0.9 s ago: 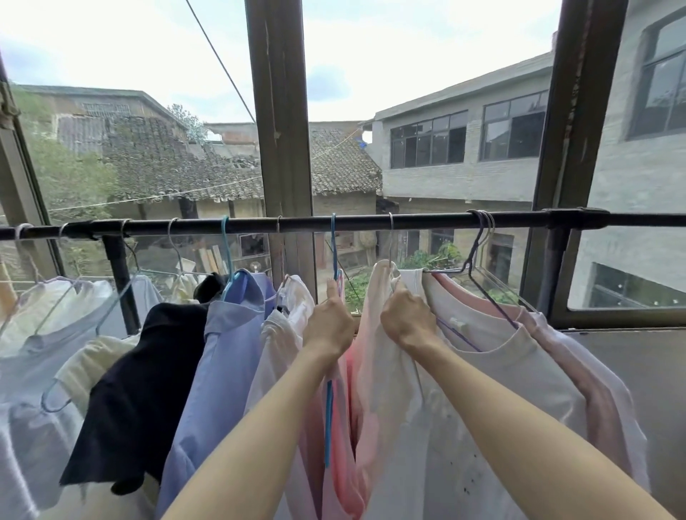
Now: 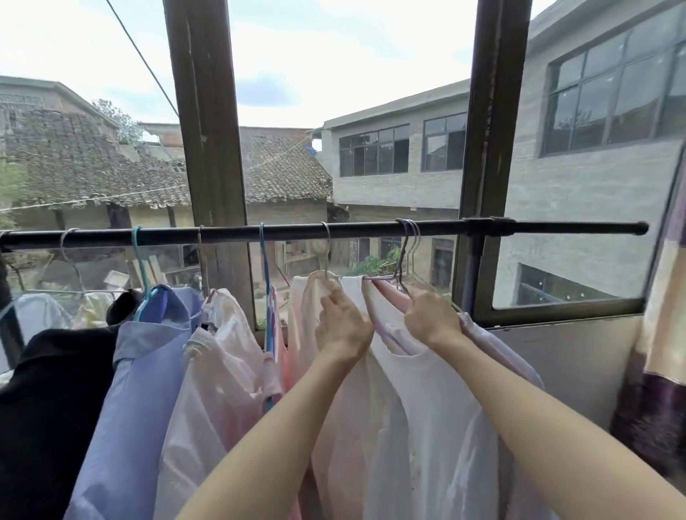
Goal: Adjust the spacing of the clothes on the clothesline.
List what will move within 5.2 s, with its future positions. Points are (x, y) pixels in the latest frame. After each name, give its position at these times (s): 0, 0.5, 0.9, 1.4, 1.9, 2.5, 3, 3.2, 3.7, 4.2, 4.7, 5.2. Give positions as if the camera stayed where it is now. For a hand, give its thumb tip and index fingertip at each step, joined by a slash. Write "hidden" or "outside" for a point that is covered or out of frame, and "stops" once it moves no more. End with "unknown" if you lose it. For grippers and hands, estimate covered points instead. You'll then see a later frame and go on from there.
cream shirt on hanger: (338, 413) (348, 412) (347, 412) (338, 420) (334, 409) (338, 351) stops
white T-shirt on dark hanger: (434, 413) (430, 408) (413, 406) (398, 408) (392, 405) (414, 419) (406, 415) (403, 418) (399, 417) (406, 416) (407, 414) (410, 440)
pale pink printed T-shirt on hanger: (394, 298) (394, 298) (394, 298) (394, 298) (394, 298) (489, 414) (465, 401) (459, 404) (452, 402) stops
white cat-print T-shirt on hanger: (514, 367) (514, 367) (514, 367) (514, 367) (514, 367) (514, 367) (514, 367) (514, 367) (514, 367) (514, 367) (616, 395) (569, 395)
left hand: (356, 312)/(327, 276) (343, 316)/(328, 270) (343, 314)/(333, 271) (337, 314)/(327, 273) (348, 299)/(328, 273) (409, 317)/(380, 278) (391, 321)/(375, 284) (392, 318)/(375, 280) (386, 321)/(372, 282) (385, 322)/(369, 281) (395, 297)/(380, 273) (440, 304)/(419, 273)
right hand: (416, 305)/(409, 301) (432, 290)/(429, 304) (400, 301)/(397, 316) (395, 301)/(394, 314) (399, 294)/(393, 312) (480, 300)/(471, 289) (449, 294)/(436, 288) (446, 296)/(432, 289) (439, 298)/(429, 296) (433, 295)/(424, 300) (462, 272)/(455, 267) (478, 294)/(469, 306)

